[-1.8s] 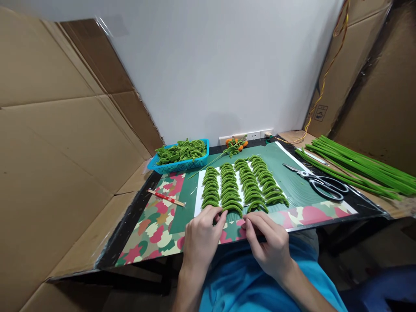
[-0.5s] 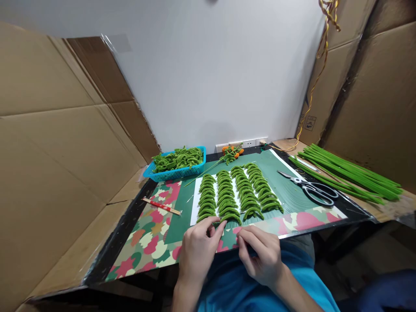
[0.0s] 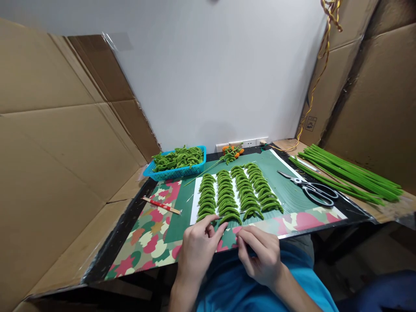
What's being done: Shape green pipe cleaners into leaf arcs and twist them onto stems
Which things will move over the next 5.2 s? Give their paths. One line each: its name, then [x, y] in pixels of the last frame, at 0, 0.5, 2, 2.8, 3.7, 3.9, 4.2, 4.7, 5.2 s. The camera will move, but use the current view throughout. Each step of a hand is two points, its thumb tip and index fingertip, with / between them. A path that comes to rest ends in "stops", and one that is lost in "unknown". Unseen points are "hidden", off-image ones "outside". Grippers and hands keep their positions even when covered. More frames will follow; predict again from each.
left hand: [224, 222]/[220, 220] [224, 222]/[217, 231] [223, 206]/[221, 209] [229, 159]/[230, 159] [236, 160]/[238, 156] [237, 160]/[239, 159] [237, 160]/[240, 159] [239, 157]/[241, 156] [208, 193]/[209, 194]
right hand: [241, 240]/[235, 239] [242, 240]/[234, 239] [242, 246]/[233, 245] [238, 244]/[232, 244] [238, 246]/[232, 243] [238, 246]/[232, 243] [239, 246]/[232, 243] [239, 246]/[232, 242] [245, 170]/[244, 177]

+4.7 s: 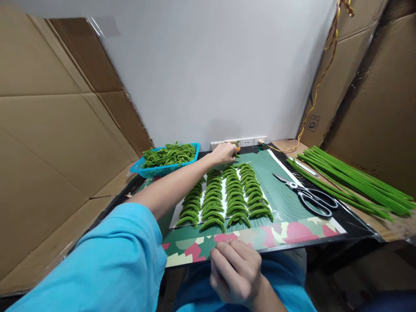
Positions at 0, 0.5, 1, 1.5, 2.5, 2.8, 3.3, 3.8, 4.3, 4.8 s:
green pipe cleaner arc: [187, 220] [187, 220] [187, 220] [187, 220] [187, 220] [178, 232] [206, 237] [208, 243] [212, 241] [212, 241]
left hand: [233, 157]/[235, 157] [188, 198]/[191, 199] [182, 236]/[190, 231] [182, 232]/[183, 225] [181, 235]/[184, 227] [174, 236]/[178, 229] [210, 249]/[213, 248] [210, 247]/[210, 245] [212, 247]/[212, 243] [208, 244]/[216, 240]
right hand: [217, 261]/[209, 257] [229, 174]/[228, 182] [237, 159]/[239, 164] [238, 168]/[234, 168] [238, 155]/[232, 154] [221, 169]/[215, 171] [220, 245]/[204, 251] [216, 248]/[207, 253] [217, 245]/[215, 243] [218, 243]/[214, 244]

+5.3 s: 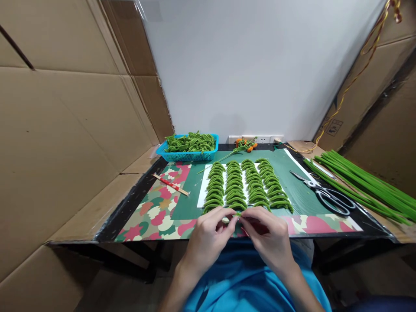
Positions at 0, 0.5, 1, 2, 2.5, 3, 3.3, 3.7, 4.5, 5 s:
green pipe cleaner arc: [237, 216] [238, 217] [237, 219] [234, 216] [234, 214] [234, 214] [234, 214] [233, 213] [229, 211] [213, 210]
left hand: [235, 218]/[238, 217] [235, 219]/[238, 221] [236, 223]/[240, 220] [234, 215]/[237, 216] [231, 213]/[234, 214] [233, 213]/[235, 213] [231, 213]/[230, 208] [232, 212]/[230, 206] [230, 214]/[231, 207] [207, 173]/[207, 176]
right hand: [245, 220]/[240, 220] [244, 223]/[239, 220] [246, 222]/[238, 220] [245, 217]/[240, 218] [244, 217]/[241, 221] [245, 216]/[242, 220] [243, 217]/[240, 223] [243, 216]/[240, 221] [242, 220]/[235, 218] [247, 214]/[239, 210]

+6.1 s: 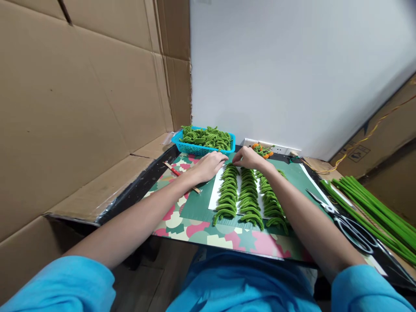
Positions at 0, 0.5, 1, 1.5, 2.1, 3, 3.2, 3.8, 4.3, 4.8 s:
green pipe cleaner arc: [231, 165] [230, 159] [228, 156] [234, 157] [238, 157] [237, 160] [238, 160] [234, 153] [231, 161] [231, 166]
left hand: [224, 162]/[228, 162] [225, 160]/[228, 159] [228, 161]/[229, 155] [242, 161]/[240, 164] [245, 165]/[240, 166] [241, 159]/[240, 166] [243, 158]/[241, 166] [233, 156]/[236, 153] [230, 164]/[234, 163] [231, 164]/[232, 166]
right hand: [235, 164]/[233, 164] [237, 159]/[234, 160] [235, 156]/[233, 158] [239, 158]/[235, 158] [240, 161]/[235, 157] [242, 160]/[240, 161] [242, 160]/[241, 161] [238, 157]/[237, 157] [238, 164]/[234, 164] [238, 165]/[235, 166]

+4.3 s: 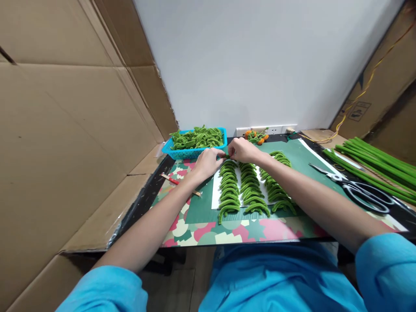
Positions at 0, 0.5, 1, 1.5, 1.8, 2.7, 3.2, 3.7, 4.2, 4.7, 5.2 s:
left hand: [225, 159]/[229, 157] [226, 160]/[228, 161] [221, 162]/[225, 163] [221, 164]/[221, 166] [221, 169]/[220, 170] [223, 167]/[220, 167] [226, 165]/[228, 160] [226, 166]/[228, 163] [226, 165]/[221, 167] [223, 170]/[219, 174] [222, 171]/[218, 176]
right hand: [234, 157]/[230, 158] [233, 158]/[231, 160] [232, 160]/[230, 162] [232, 161]/[230, 161] [232, 160]/[230, 161] [234, 163]/[233, 162] [235, 166]/[237, 166] [236, 167]/[238, 166] [233, 164]/[235, 166] [235, 167]/[236, 169] [237, 170]/[238, 171]

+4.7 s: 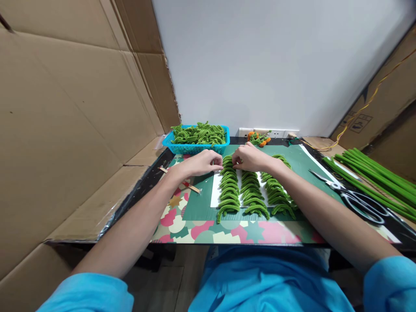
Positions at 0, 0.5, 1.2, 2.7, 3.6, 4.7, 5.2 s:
green pipe cleaner arc: [228, 207] [228, 207] [228, 207] [228, 207] [228, 207] [224, 214] [232, 222]
left hand: [224, 168]/[219, 172] [223, 170]/[218, 173] [222, 170]/[217, 173] [219, 173]/[217, 174] [226, 168]/[212, 171] [223, 163]/[214, 168] [229, 161]/[218, 168]
right hand: [235, 166]/[237, 168] [237, 169]/[239, 171] [241, 167]/[239, 171] [233, 171]/[236, 172] [230, 204]/[237, 211] [220, 219]/[222, 221] [238, 219]/[225, 220]

